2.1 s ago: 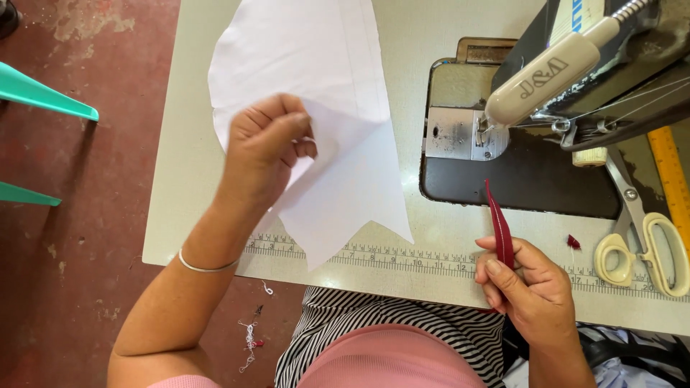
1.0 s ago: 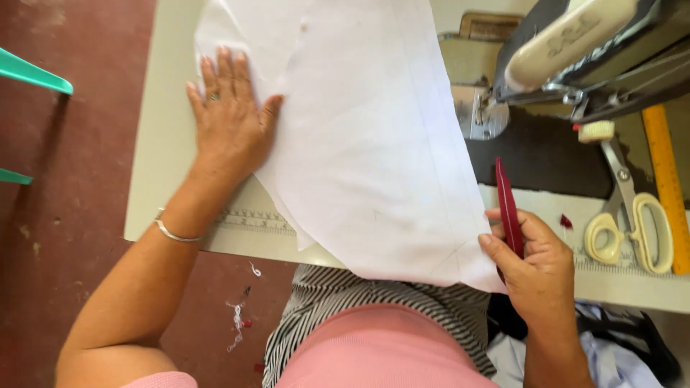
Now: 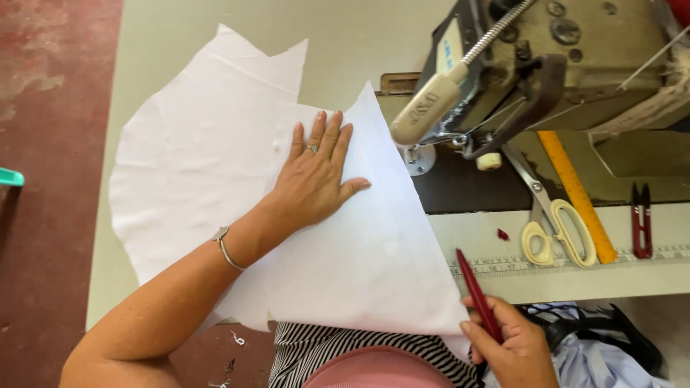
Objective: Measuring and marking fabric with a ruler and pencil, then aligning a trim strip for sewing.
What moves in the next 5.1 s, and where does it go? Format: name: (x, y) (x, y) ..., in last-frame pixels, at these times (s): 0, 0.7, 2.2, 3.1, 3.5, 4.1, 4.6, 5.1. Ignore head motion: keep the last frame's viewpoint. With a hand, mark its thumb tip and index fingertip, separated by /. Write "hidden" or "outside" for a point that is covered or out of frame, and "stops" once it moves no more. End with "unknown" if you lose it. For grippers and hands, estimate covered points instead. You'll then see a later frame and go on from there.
white fabric panel with pencil marks: (361, 232) (354, 263) (350, 269) (349, 274) (366, 274) (368, 260) (367, 262) (365, 265)
dark red trim strip: (480, 302) (410, 229) (409, 238) (408, 238) (423, 241) (431, 237) (432, 237) (446, 230)
left hand: (366, 183)/(346, 128) (370, 203)/(371, 190) (399, 214)/(402, 187) (410, 227)/(394, 182) (428, 244)/(421, 198) (401, 204)/(426, 190) (393, 198)/(427, 183) (389, 200)/(424, 181)
right hand: (464, 325)/(464, 301) (414, 234)/(395, 213) (413, 273)/(405, 247) (417, 279)/(404, 259) (444, 222)/(434, 205) (443, 266)/(428, 245) (439, 249)/(435, 244) (456, 246)/(449, 226)

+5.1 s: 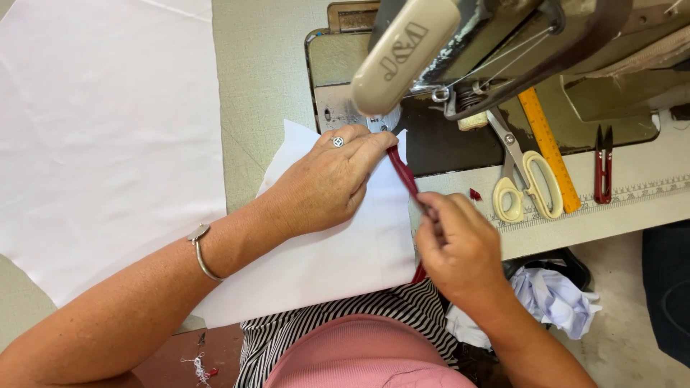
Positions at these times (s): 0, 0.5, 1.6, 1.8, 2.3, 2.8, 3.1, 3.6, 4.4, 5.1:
white fabric panel with pencil marks: (329, 250) (326, 252) (335, 249) (335, 253) (327, 246) (327, 235) (329, 233) (334, 238) stops
dark red trim strip: (418, 200) (401, 204) (404, 214) (404, 216) (399, 209) (397, 202) (399, 199) (405, 202) stops
left hand: (350, 170)/(390, 144) (354, 173)/(392, 150) (384, 183)/(397, 167) (384, 187)/(399, 171) (380, 172)/(393, 158) (373, 160)/(388, 149) (377, 157)/(394, 142) (401, 164)/(404, 145) (396, 161)/(399, 148) (393, 149)/(397, 134)
right hand: (429, 216)/(421, 195) (410, 227)/(400, 205) (399, 170)/(394, 140) (400, 170)/(394, 139) (393, 157)/(387, 124) (392, 152)/(388, 121) (396, 153)/(388, 130) (401, 145)/(395, 119) (398, 149)/(397, 127) (403, 146)/(397, 121)

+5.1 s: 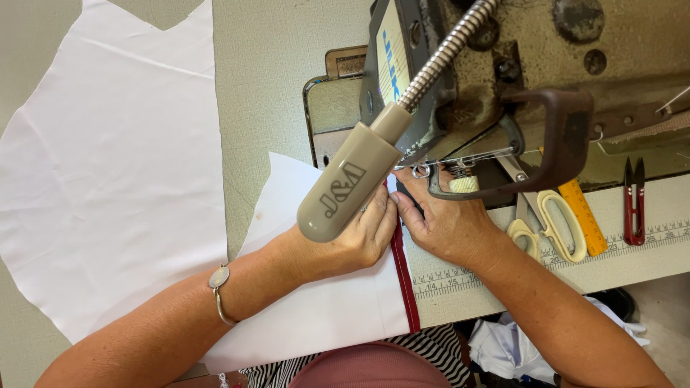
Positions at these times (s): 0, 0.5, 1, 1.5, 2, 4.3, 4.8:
left hand: (382, 209)/(387, 192) (377, 202)/(383, 189) (377, 204)/(386, 188) (377, 203)/(384, 189) (359, 189)/(358, 193) (373, 220)/(383, 200) (368, 212)/(381, 201)
right hand: (400, 193)/(394, 167) (394, 191)/(383, 169) (397, 193)/(388, 170) (396, 193)/(385, 170) (456, 184)/(451, 163) unknown

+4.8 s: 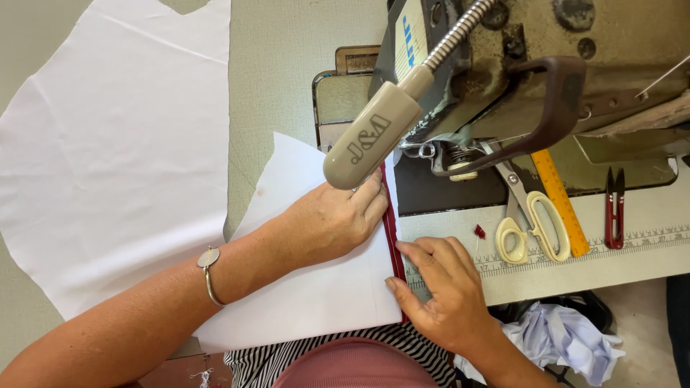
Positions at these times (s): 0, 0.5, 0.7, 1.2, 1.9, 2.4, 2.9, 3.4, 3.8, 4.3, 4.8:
white fabric panel with pencil marks: (321, 272) (320, 267) (324, 264) (320, 267) (323, 268) (323, 271) (334, 267) (324, 258) (322, 256) (321, 251) (317, 249)
dark red trim strip: (392, 241) (394, 236) (397, 234) (396, 239) (410, 237) (395, 246) (396, 240) (390, 236) stops
left hand: (364, 200)/(376, 190) (341, 183)/(385, 165) (343, 178)/(384, 169) (340, 177)/(386, 159) (352, 178)/(388, 171) (388, 200)/(377, 191) (407, 235)/(385, 183) (395, 231)/(381, 181) (395, 230)/(381, 174) (392, 220)/(381, 164) (389, 217)/(375, 172)
right hand: (390, 274)/(401, 245) (410, 275)/(403, 249) (419, 274)/(408, 249) (420, 293)/(408, 263) (437, 288)/(425, 261) (421, 293)/(401, 271) (402, 261)/(403, 232) (384, 262)/(390, 223) (385, 259)/(389, 221) (384, 248)/(388, 211) (384, 242)/(384, 203)

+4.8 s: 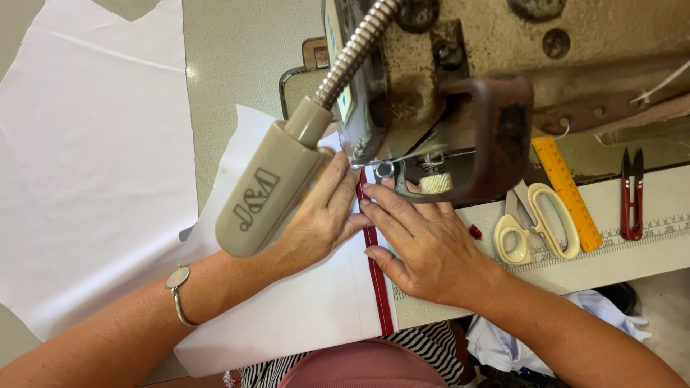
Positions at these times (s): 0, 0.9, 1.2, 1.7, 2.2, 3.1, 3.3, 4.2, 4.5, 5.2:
white fabric panel with pencil marks: (296, 259) (294, 257) (296, 259) (292, 259) (289, 251) (287, 246) (280, 236) (273, 212) (273, 204) (274, 217)
dark red trim strip: (371, 239) (378, 242) (380, 245) (382, 247) (375, 249) (372, 234) (371, 230) (370, 212) (369, 210) (371, 225)
left hand: (374, 218)/(355, 170) (353, 225)/(366, 207) (348, 223)/(366, 209) (332, 223)/(362, 211) (375, 250)/(363, 212) (390, 273)/(363, 218) (388, 265)/(361, 209) (385, 228)/(343, 190) (381, 221)/(346, 191) (346, 198)/(360, 186)
right hand: (368, 248)/(366, 205) (399, 302)/(388, 283) (401, 316)/(396, 283) (410, 323)/(408, 291) (387, 328)/(385, 298) (382, 313)/(379, 287) (379, 305)/(376, 278) (375, 272)/(374, 243) (376, 263)/(374, 234) (388, 300)/(385, 274)

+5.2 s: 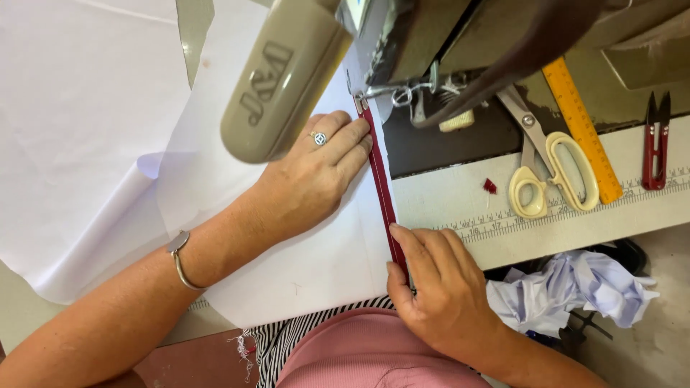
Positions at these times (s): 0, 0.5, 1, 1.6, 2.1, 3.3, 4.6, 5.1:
white fabric panel with pencil marks: (278, 172) (272, 177) (273, 177) (270, 177) (274, 177) (262, 142) (261, 160) (255, 161)
dark red trim strip: (379, 178) (381, 186) (380, 184) (377, 183) (378, 181) (372, 156) (375, 175) (377, 177)
left hand: (353, 149)/(367, 138) (336, 156)/(368, 141) (338, 158)/(368, 142) (358, 162)/(367, 151) (361, 202)/(377, 178) (342, 175)/(367, 147) (361, 149)/(365, 143) (361, 154)/(366, 148)
right hand: (398, 255)/(395, 229) (423, 253)/(418, 228) (415, 258)/(401, 232) (409, 257)/(389, 236) (405, 267)/(386, 238) (394, 239)/(378, 208) (403, 271)/(414, 257) (427, 277)/(426, 262)

